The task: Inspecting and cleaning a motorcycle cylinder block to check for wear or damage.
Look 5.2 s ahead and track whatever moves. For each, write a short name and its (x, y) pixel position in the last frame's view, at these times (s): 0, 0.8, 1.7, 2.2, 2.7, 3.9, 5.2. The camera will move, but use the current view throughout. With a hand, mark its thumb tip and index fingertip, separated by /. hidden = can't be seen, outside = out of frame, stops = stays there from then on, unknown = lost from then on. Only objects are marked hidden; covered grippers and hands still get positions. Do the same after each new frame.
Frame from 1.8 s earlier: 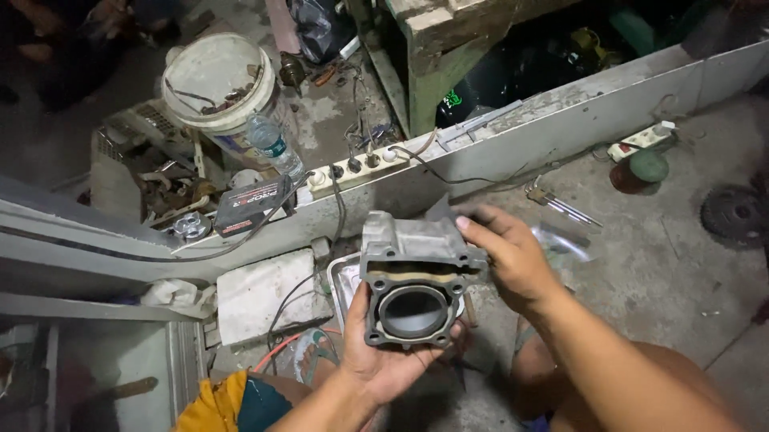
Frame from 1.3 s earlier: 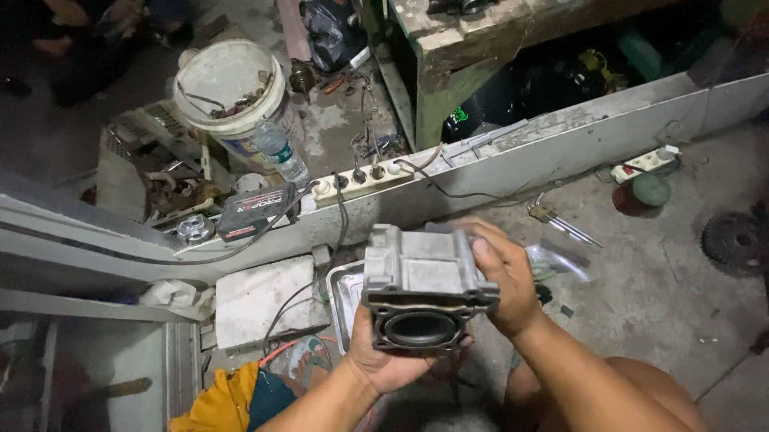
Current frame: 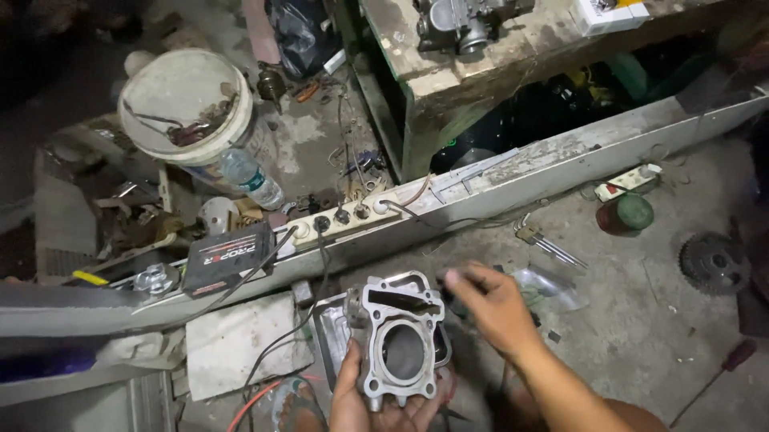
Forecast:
gray metal motorcycle cylinder block: (396, 342) (398, 377) (393, 344) (396, 347) (348, 369) (332, 428) (373, 403)
small piece of gray sandpaper: (452, 281) hidden (508, 281) (522, 249) (479, 276) outside hidden
left hand: (360, 337)/(410, 344) (378, 377)/(391, 379) (350, 348)/(392, 351) (366, 355)/(417, 364) (311, 394)/(359, 386) outside/(386, 423) (332, 431)/(365, 417)
right hand: (434, 293)/(433, 275) (437, 365)/(436, 345) (494, 300)/(495, 273) (520, 272)/(529, 251) (488, 284)/(487, 273) outside outside

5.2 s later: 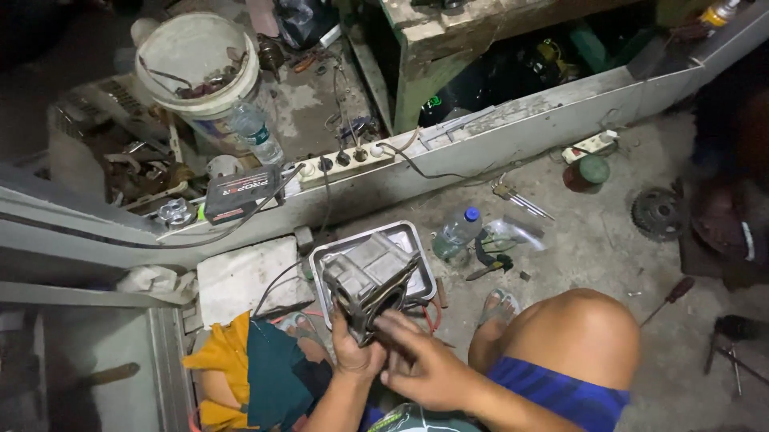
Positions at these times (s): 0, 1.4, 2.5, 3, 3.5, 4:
gray metal motorcycle cylinder block: (370, 283) (381, 278) (391, 275) (365, 269) (339, 277) (229, 303)
small piece of gray sandpaper: hidden (387, 308) (395, 302) (371, 297) hidden hidden
left hand: (337, 304)/(364, 294) (348, 296)/(372, 284) (358, 287)/(386, 282) (342, 290)/(382, 272) (309, 295)/(334, 267) (230, 322)/(282, 279)
right hand: (386, 372)/(377, 320) (390, 371)/(380, 314) (397, 361)/(396, 305) (403, 340)/(392, 296) (468, 248)/(476, 245) (442, 250)/(482, 242)

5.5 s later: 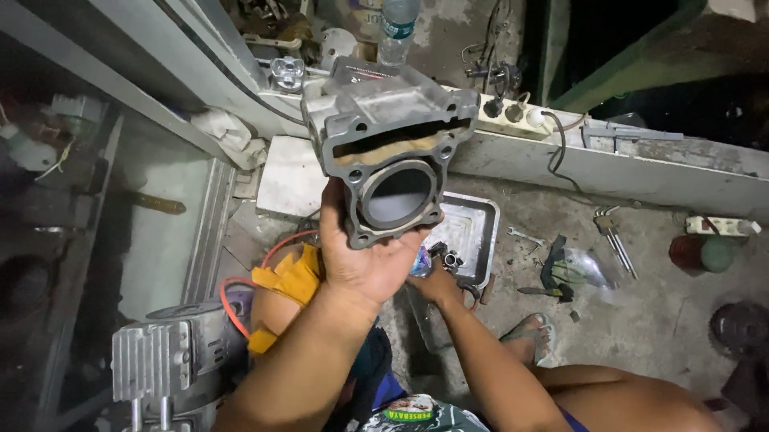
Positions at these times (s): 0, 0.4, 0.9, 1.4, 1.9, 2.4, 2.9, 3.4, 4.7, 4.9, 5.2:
gray metal motorcycle cylinder block: (387, 150) (391, 153) (395, 151) (388, 155) (397, 149) (399, 146) (414, 159) (416, 189) (524, 218) stops
clear plastic bottle with blue cap and green liquid: (421, 276) (424, 283) (429, 278) (582, 253) (576, 247) (576, 218) stops
left hand: (338, 176)/(382, 159) (340, 175)/(389, 159) (343, 175)/(393, 161) (339, 174)/(391, 158) (347, 171)/(416, 149) (369, 169)/(405, 148) (447, 221)/(382, 192) (394, 223)/(375, 199) (489, 216)/(511, 205) (496, 219)/(514, 208) (501, 218)/(517, 209)
right hand: (402, 277)/(431, 261) (403, 275)/(433, 260) (406, 275)/(435, 256) (545, 247)/(594, 258) (558, 236)/(595, 265) (536, 233)/(567, 250) (427, 219)/(424, 218) (421, 216)/(414, 216) (508, 308)/(514, 263) (506, 317)/(511, 260) (508, 313)/(514, 274)

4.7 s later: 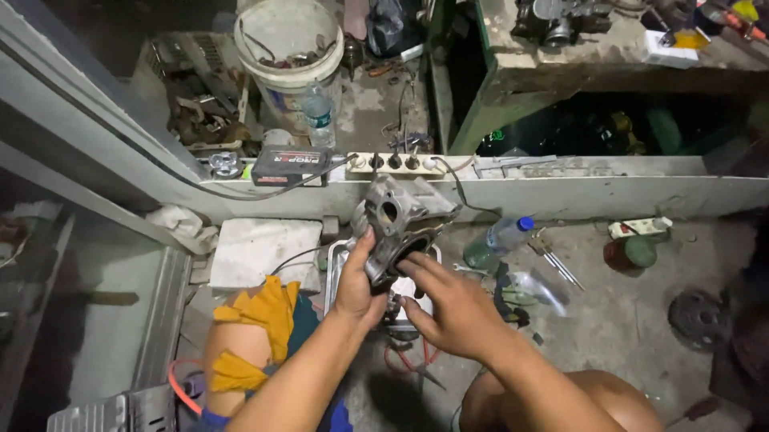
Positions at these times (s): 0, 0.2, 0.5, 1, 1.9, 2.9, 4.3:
left hand: (370, 230)/(394, 222) (378, 232)/(399, 224) (384, 231)/(402, 224) (370, 228)/(391, 224) (368, 230)/(384, 228) (386, 232)/(392, 235) (362, 229)/(380, 236)
right hand: (405, 305)/(400, 264) (410, 317)/(404, 265) (419, 317)/(413, 280) (402, 322)/(396, 264) (405, 317)/(390, 259) (398, 318)/(387, 276) (405, 314)/(391, 269)

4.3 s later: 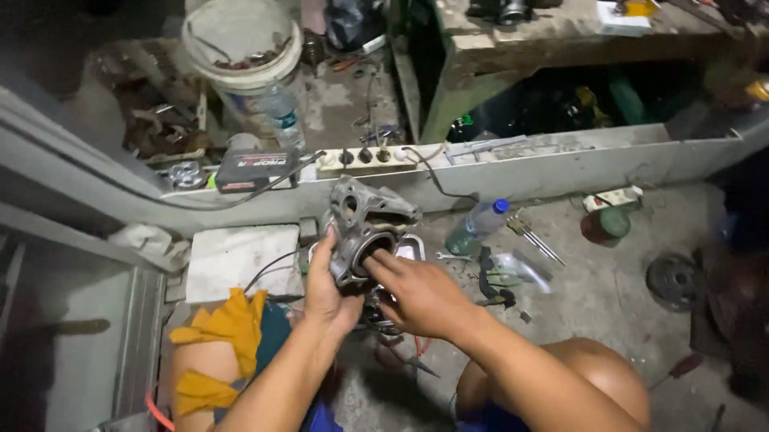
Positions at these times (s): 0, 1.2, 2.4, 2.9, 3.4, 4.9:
gray metal motorcycle cylinder block: (364, 230) (359, 230) (351, 232) (352, 231) (351, 227) (380, 223)
left hand: (331, 227)/(351, 232) (329, 229)/(348, 240) (322, 226)/(341, 239) (328, 224)/(346, 235) (325, 220)/(344, 216) (335, 228)/(374, 228)
right hand: (385, 309)/(367, 264) (410, 297)/(368, 261) (378, 315)/(359, 262) (383, 321)/(359, 266) (378, 311)/(362, 258) (373, 268)/(396, 252)

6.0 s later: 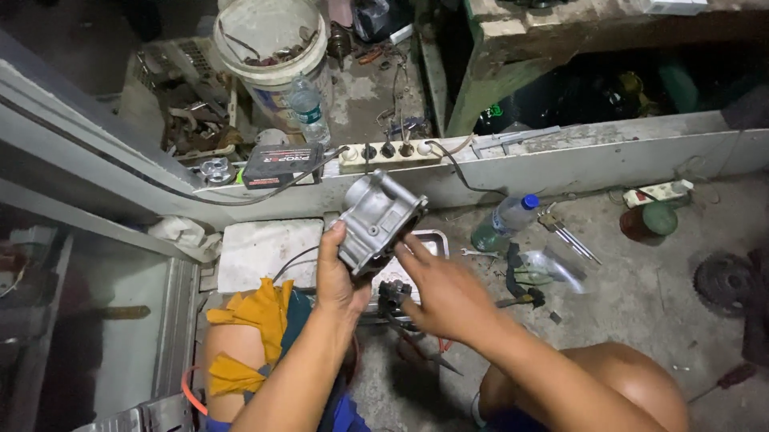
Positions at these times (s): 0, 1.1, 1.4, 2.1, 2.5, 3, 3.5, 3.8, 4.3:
gray metal motorcycle cylinder block: (380, 223) (369, 235) (371, 239) (375, 238) (367, 234) (371, 234) (374, 235) (378, 235) (371, 231)
small piece of gray sandpaper: hidden (384, 243) (388, 246) hidden hidden (393, 246) (395, 252) (412, 236) hidden
left hand: (344, 221)/(361, 218) (334, 220)/(353, 230) (342, 220)/(356, 228) (348, 230)/(359, 230) (329, 228)/(344, 221) (328, 237)/(344, 226) (330, 237)/(340, 239) (335, 234)/(348, 234) (317, 232)/(352, 217)
right hand: (414, 298)/(395, 246) (403, 302)/(383, 259) (387, 318)/(381, 260) (422, 290)/(395, 259) (394, 311)/(377, 250) (402, 316)/(381, 246) (400, 319)/(385, 245) (425, 275)/(406, 237) (433, 243)/(427, 231)

